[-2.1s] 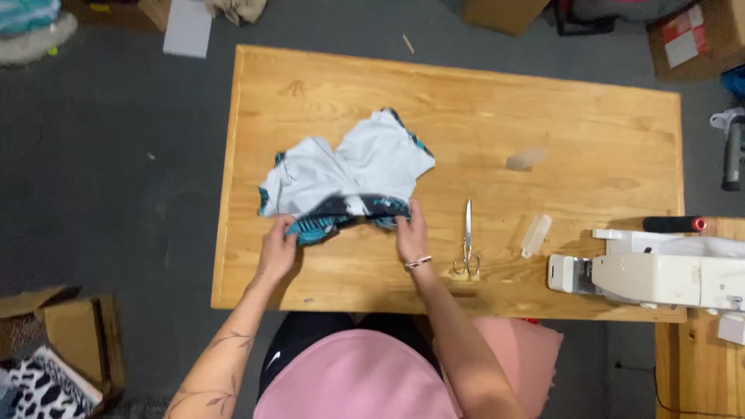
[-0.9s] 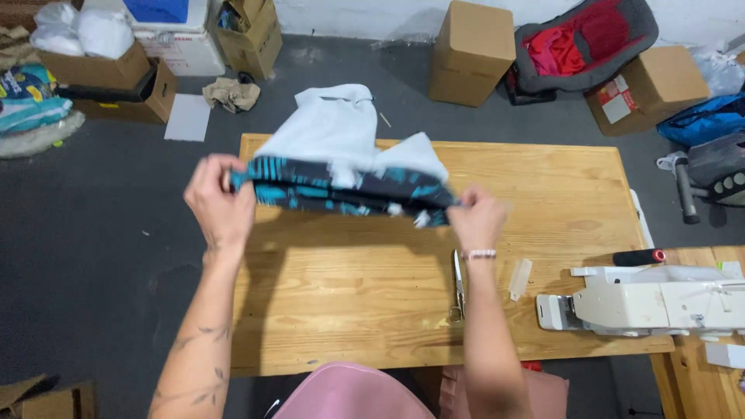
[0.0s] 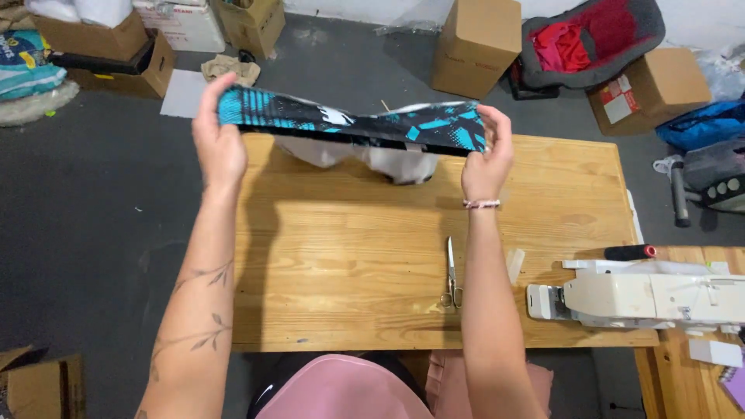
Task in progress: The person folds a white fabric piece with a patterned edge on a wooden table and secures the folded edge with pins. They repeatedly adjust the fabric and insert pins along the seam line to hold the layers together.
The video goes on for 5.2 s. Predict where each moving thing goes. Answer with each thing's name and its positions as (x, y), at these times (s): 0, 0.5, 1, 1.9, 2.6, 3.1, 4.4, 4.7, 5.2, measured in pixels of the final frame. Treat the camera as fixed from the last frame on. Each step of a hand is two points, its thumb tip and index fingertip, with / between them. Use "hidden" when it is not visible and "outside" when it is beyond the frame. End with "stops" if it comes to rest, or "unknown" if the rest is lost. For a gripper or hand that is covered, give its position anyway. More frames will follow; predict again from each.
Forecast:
white shorts with teal and black patterned trim: (355, 137) (351, 237) (340, 269) stops
left hand: (226, 131)/(236, 76) (269, 298)/(279, 290) (299, 325)/(282, 313) (344, 229)/(336, 230) (380, 204)/(385, 190) (371, 204)/(364, 201) (399, 242)/(403, 211) (402, 245)/(405, 211) (390, 228)/(379, 196)
right hand: (477, 155)/(478, 110) (418, 305)/(411, 286) (398, 351)/(408, 337) (414, 265)/(427, 268) (433, 216)/(437, 205) (424, 220)/(427, 219) (403, 235)/(421, 217) (411, 231)/(429, 211) (399, 228)/(414, 209)

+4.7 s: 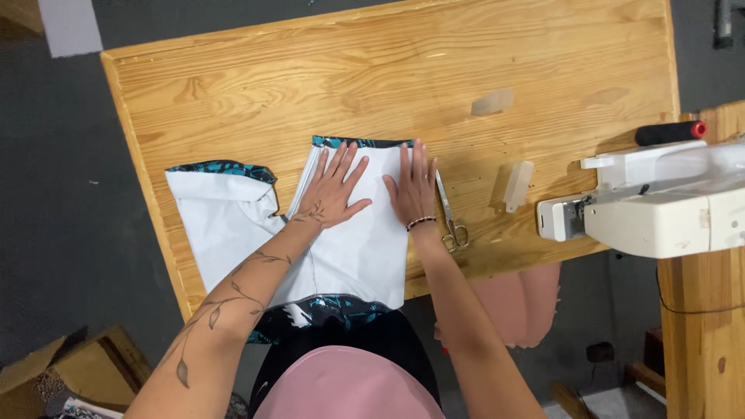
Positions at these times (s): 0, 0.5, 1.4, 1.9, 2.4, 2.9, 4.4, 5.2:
white shorts with teal and black patterned trim: (310, 247) (307, 245) (317, 230) (317, 229) (302, 244) (295, 255) (295, 239) (291, 243)
left hand: (374, 201)/(369, 157) (355, 183)/(331, 142) (390, 145)/(391, 140) (352, 133)/(358, 130) (258, 262)/(248, 242) (211, 245)/(207, 245) (169, 246)/(177, 247) (172, 248)/(179, 252)
right hand: (383, 174)/(402, 144) (368, 175)/(382, 145) (416, 154)/(418, 148) (417, 159)/(417, 155) (366, 197)/(377, 166) (262, 192)/(258, 172) (396, 233)/(394, 234) (377, 253)/(381, 242)

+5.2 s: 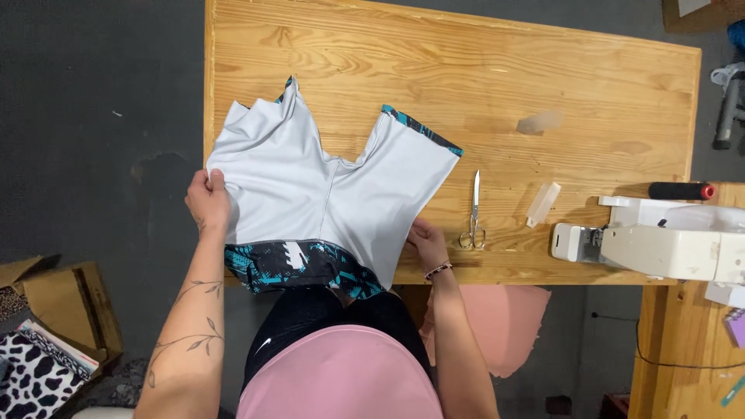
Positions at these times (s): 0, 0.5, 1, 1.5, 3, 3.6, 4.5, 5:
white shorts with teal and black patterned trim: (326, 198) (326, 198) (326, 198) (323, 203) (333, 154) (351, 144) (403, 167) (378, 151)
left hand: (213, 173)/(217, 179) (210, 176)/(218, 183) (217, 176)/(223, 186) (238, 165)/(221, 144) (322, 86)/(325, 82) (327, 69)/(335, 60) (316, 136)/(315, 140) (306, 164)/(315, 148)
right hand: (404, 227)/(408, 219) (413, 216)/(405, 211) (396, 224)/(396, 216) (421, 221)/(424, 214) (337, 240)/(335, 245) (428, 219)/(440, 223) (537, 58)/(564, 13) (407, 210)/(422, 203)

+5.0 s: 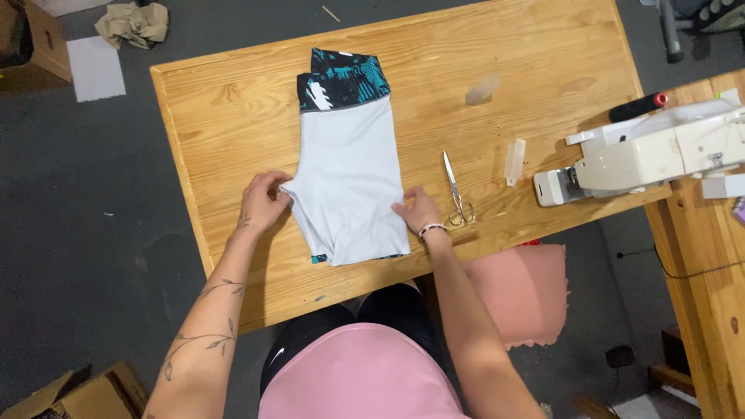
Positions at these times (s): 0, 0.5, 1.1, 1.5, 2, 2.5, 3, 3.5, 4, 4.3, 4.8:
white shorts with teal and black patterned trim: (347, 163) (344, 164) (343, 164) (343, 162) (346, 164) (345, 166) (330, 181) (289, 149) (315, 169) stops
left hand: (285, 196)/(289, 179) (270, 188)/(265, 178) (299, 233)/(299, 237) (296, 212)/(296, 211) (298, 220)/(285, 216) (304, 198)/(292, 209) (366, 199)/(364, 201) (386, 180)/(383, 166) (296, 203)/(291, 193) (276, 189)/(266, 179) (256, 153)/(251, 154)
right hand: (392, 207)/(404, 197) (388, 232)/(397, 228) (392, 246)/(402, 232) (392, 203)/(393, 201) (403, 207)/(400, 206) (369, 189)/(383, 171) (348, 151)/(353, 143) (371, 175)/(354, 184) (410, 194)/(412, 197) (375, 208)/(386, 207) (379, 218)/(387, 215)

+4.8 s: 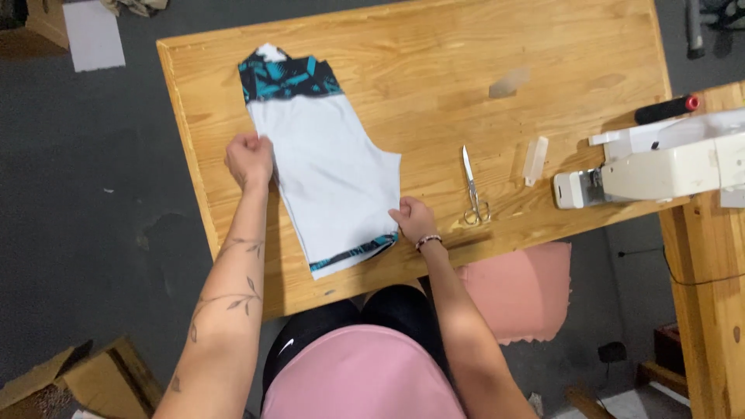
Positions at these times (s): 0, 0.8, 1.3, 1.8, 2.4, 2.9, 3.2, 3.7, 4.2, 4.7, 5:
white shorts with teal and black patterned trim: (326, 161) (323, 157) (320, 156) (320, 153) (321, 160) (320, 160) (319, 164) (319, 163) (313, 167) (315, 170) (317, 174)
left hand: (265, 140)/(259, 140) (252, 109)/(247, 108) (248, 113)/(245, 110) (278, 148)/(253, 128) (302, 242)/(297, 224) (324, 271)/(323, 261) (314, 275)/(314, 272) (312, 278)/(311, 270) (317, 294)/(316, 286) (315, 271)/(315, 272) (316, 271)/(316, 269)
right hand: (390, 213)/(397, 209) (386, 209)/(396, 206) (384, 207)/(395, 206) (391, 205)/(399, 198) (391, 215)/(392, 210) (382, 247)/(378, 242) (386, 248)/(382, 247) (350, 261)/(345, 255) (317, 272)/(310, 264) (311, 267)/(307, 265) (312, 267)/(303, 263)

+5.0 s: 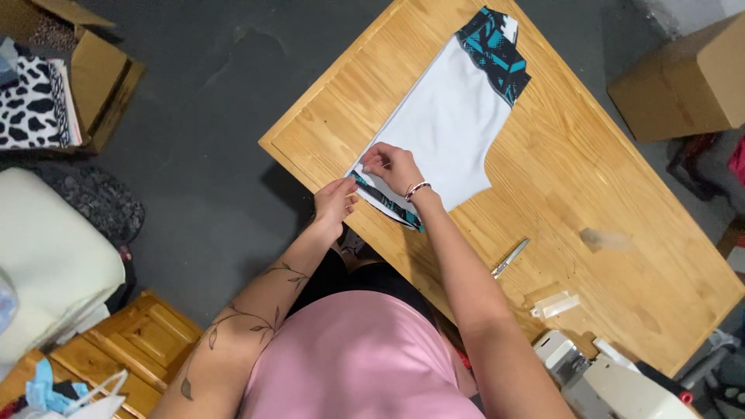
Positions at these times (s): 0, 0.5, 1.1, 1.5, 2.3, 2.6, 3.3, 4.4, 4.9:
left hand: (355, 179)/(353, 180) (355, 179)/(352, 179) (355, 181)/(344, 182) (361, 187)/(345, 176) (362, 183)/(356, 174) (361, 182)/(356, 173) (365, 184)/(355, 173) (376, 190)/(346, 170) (378, 189)/(346, 168)
right hand: (363, 172)/(362, 162) (358, 181)/(356, 174) (348, 178)/(350, 170) (383, 161)/(385, 152) (369, 195)/(371, 191) (371, 197)/(372, 195) (373, 182)/(371, 179) (367, 174)/(362, 170) (369, 177)/(366, 172)

